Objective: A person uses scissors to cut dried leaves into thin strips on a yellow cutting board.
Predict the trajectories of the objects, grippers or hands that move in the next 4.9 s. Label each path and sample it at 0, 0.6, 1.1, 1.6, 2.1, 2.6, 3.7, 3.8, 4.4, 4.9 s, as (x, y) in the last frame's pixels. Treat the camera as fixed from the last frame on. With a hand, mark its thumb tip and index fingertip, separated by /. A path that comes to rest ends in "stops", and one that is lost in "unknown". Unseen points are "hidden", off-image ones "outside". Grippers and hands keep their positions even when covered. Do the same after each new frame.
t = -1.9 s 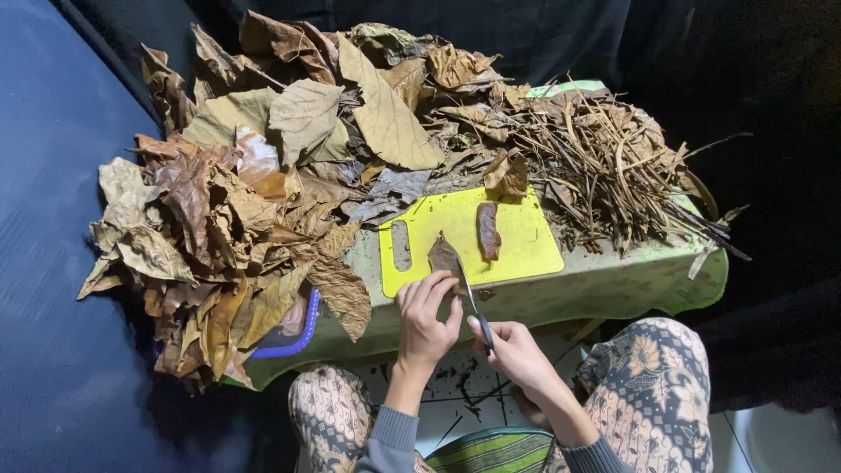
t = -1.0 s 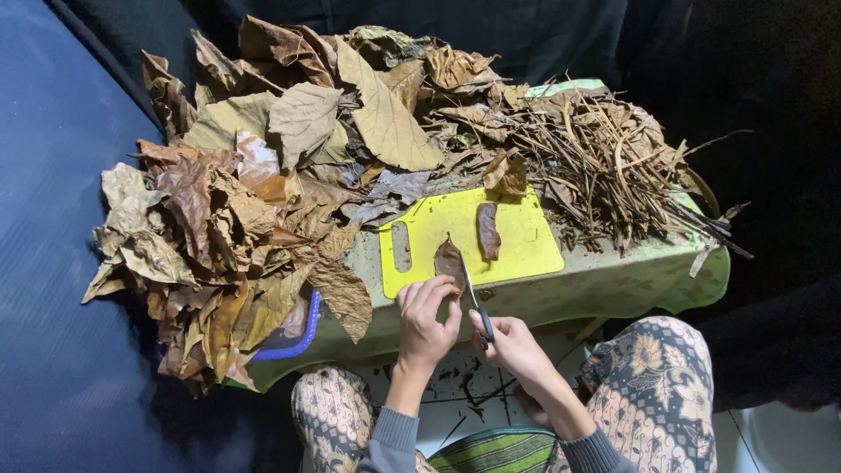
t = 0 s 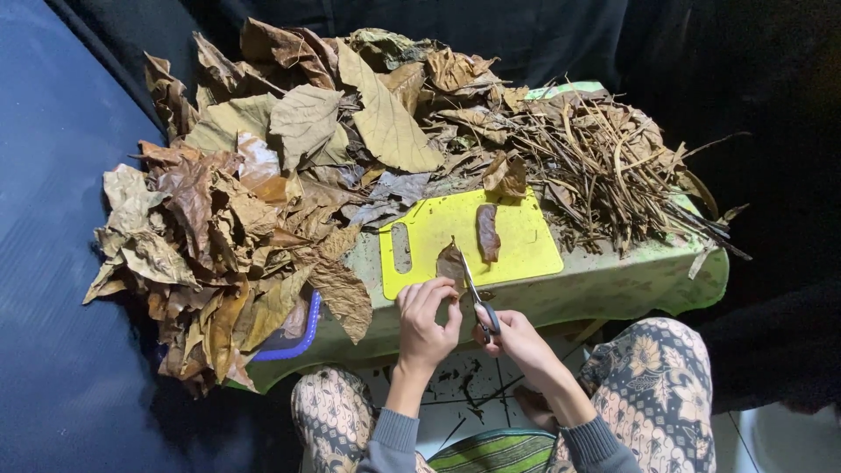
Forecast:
scissors with dark handles: (477, 302) (478, 300) (476, 295) (473, 284) (488, 271) (501, 251) stops
narrow reddish-brown leaf piece: (488, 233) (488, 233) (488, 233) (488, 233) (488, 233) (488, 233) (492, 230) (487, 229) (467, 253) (474, 252)
left hand: (453, 301)/(456, 294) (454, 302)/(457, 296) (451, 301)/(456, 296) (453, 292)/(457, 286) (452, 288)/(454, 282) (451, 288)/(453, 283) (452, 291)/(456, 285) (453, 292)/(455, 286) (450, 289)/(448, 272) (454, 282)/(455, 283)
right hand: (475, 304)/(479, 337) (469, 308)/(475, 335) (475, 304)/(483, 331) (466, 280)/(476, 314) (481, 273)/(496, 303) (516, 247)/(530, 248) (497, 238)/(514, 248) (498, 232)/(505, 238) (457, 271)/(463, 285) (507, 267)/(519, 265)

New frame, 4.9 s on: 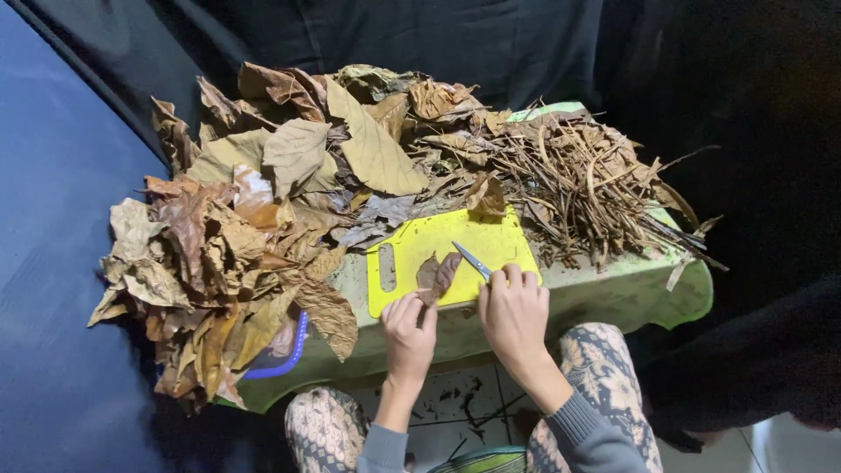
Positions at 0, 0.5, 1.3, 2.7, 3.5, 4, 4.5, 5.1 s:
scissors with dark handles: (484, 271) (484, 271) (484, 271) (484, 271) (484, 271) (484, 271) (484, 271) (541, 278)
small pointed brown leaf piece: (430, 276) (150, 143) (151, 228) hidden hidden hidden hidden hidden
narrow reddish-brown leaf piece: (445, 275) (163, 147) (172, 226) hidden hidden hidden hidden hidden
long curled brown leaf with stem: hidden hidden hidden (451, 141) (433, 57) (375, 11) (322, 70) (394, 223)
left hand: (434, 304)/(434, 305) (124, 150)/(124, 180) (188, 247)/(175, 240) (417, 142)/(425, 140) (431, 43)/(428, 39) outside (314, 64)/(315, 59) (377, 204)/(388, 198)
right hand: (485, 287)/(496, 286) (492, 277)/(500, 285) (499, 281)/(498, 294) (504, 291)/(510, 289) (508, 295)/(511, 289) (512, 297)/(513, 284) (517, 282)/(516, 282) (549, 306)/(563, 320)

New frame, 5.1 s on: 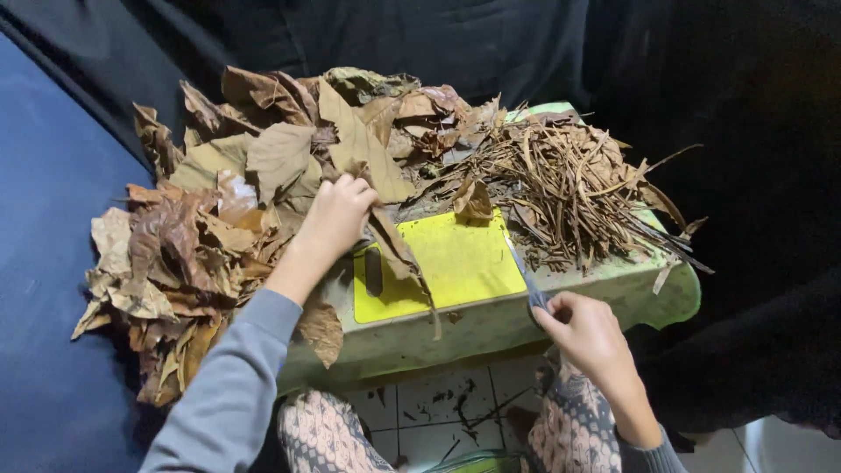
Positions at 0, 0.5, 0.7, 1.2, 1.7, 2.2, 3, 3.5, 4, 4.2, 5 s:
scissors with dark handles: (530, 285) (510, 371) (507, 385) (492, 391) (493, 377) (478, 330) (506, 302) (487, 308) (484, 308) (498, 361) (515, 306)
long curled brown leaf with stem: (381, 230) (372, 257) (375, 266) (397, 259) (410, 255) (409, 255) (395, 275) (397, 273) (392, 277) (396, 278) (397, 287)
left hand: (364, 211)/(375, 205) (386, 284)/(394, 268) (371, 295)/(372, 284) (406, 313)/(419, 290) (425, 291)/(429, 281) (426, 288)/(430, 284) (427, 307)/(428, 296) (437, 320)/(435, 298) (450, 296)/(446, 284) (454, 294)/(452, 270) (460, 299)/(453, 274)
right hand: (536, 315)/(550, 330) (517, 399)/(525, 416) (514, 410)/(525, 428) (500, 418)/(512, 437) (493, 402)/(510, 424) (481, 356)/(490, 375) (504, 322)/(510, 343) (494, 333)/(504, 352) (491, 337)/(494, 354) (492, 376)/(508, 402) (508, 324)/(520, 345)

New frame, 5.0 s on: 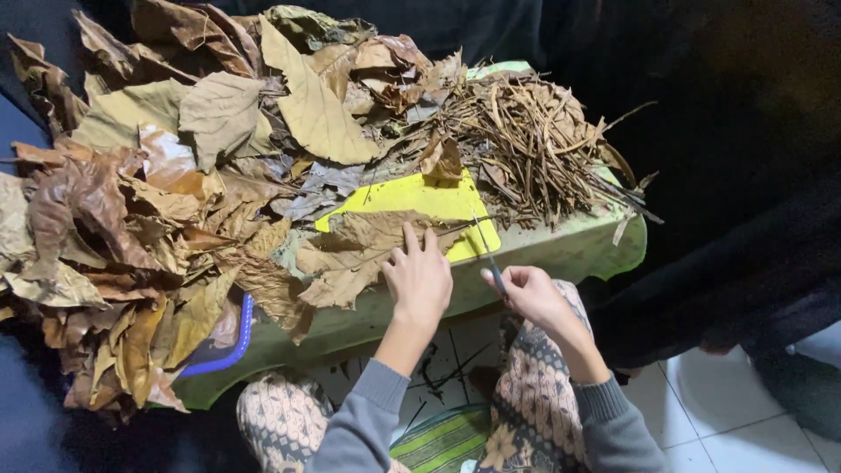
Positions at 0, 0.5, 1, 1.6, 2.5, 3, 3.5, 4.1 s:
scissors with dark handles: (491, 261) (493, 251) (496, 249) (494, 283) (469, 264) (492, 290) (509, 337) (506, 332)
long curled brown leaf with stem: (372, 250) (373, 250) (375, 252) (395, 210) (391, 212) (391, 219) (395, 231) (412, 218)
left hand: (439, 257)/(429, 233) (440, 255)/(428, 231) (441, 255)/(428, 231) (425, 252)/(436, 242) (437, 274)/(435, 241) (438, 263)/(432, 245) (438, 289)/(441, 266) (455, 281)/(460, 270)
right hand: (489, 278)/(501, 298) (488, 263)/(498, 286) (489, 260)/(504, 283) (489, 296)/(506, 318) (473, 279)/(496, 297) (492, 309)/(512, 327) (504, 350)/(531, 373) (503, 348)/(532, 375)

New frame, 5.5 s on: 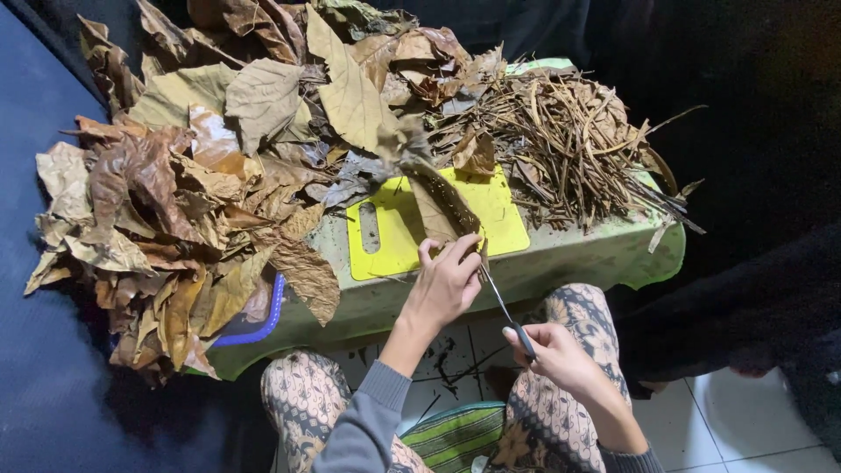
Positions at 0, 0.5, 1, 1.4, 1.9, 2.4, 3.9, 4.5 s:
scissors with dark handles: (507, 315) (508, 320) (508, 323) (512, 316) (501, 322) (498, 308) (487, 299) (483, 296)
long curled brown leaf with stem: (438, 201) (439, 205) (436, 206) (436, 208) (430, 207) (427, 203) (456, 199) (445, 205)
right hand: (504, 330)/(529, 359) (504, 334)/(528, 364) (499, 344)/(534, 369) (501, 333)/(540, 361) (494, 343)/(534, 366) (492, 325)/(526, 349) (483, 310)/(496, 341) (478, 307)/(496, 334)

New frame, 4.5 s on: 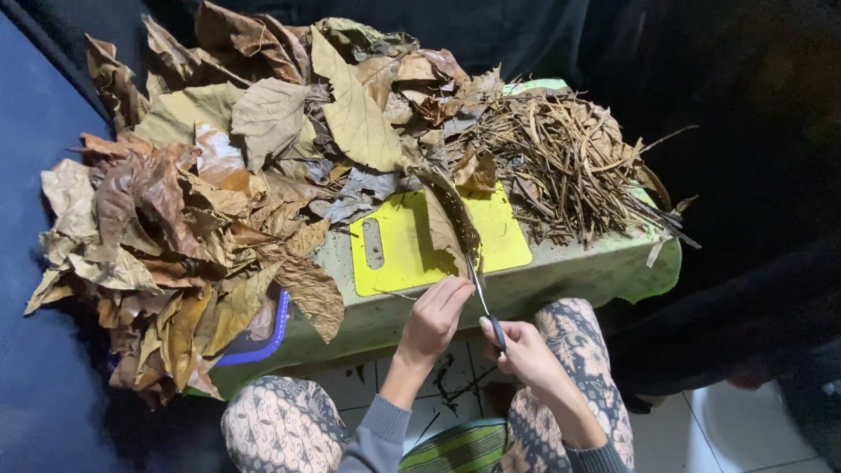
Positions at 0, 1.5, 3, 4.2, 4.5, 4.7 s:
scissors with dark handles: (486, 310) (480, 301) (480, 299) (486, 291) stops
left hand: (464, 296)/(474, 288) (467, 303)/(470, 291) (456, 296)/(466, 288) (448, 287)/(457, 275) (448, 253)/(460, 225) (456, 260)/(475, 228)
right hand: (481, 322)/(499, 348) (477, 310)/(487, 338) (472, 304)/(487, 334) (477, 294)/(495, 326) stops

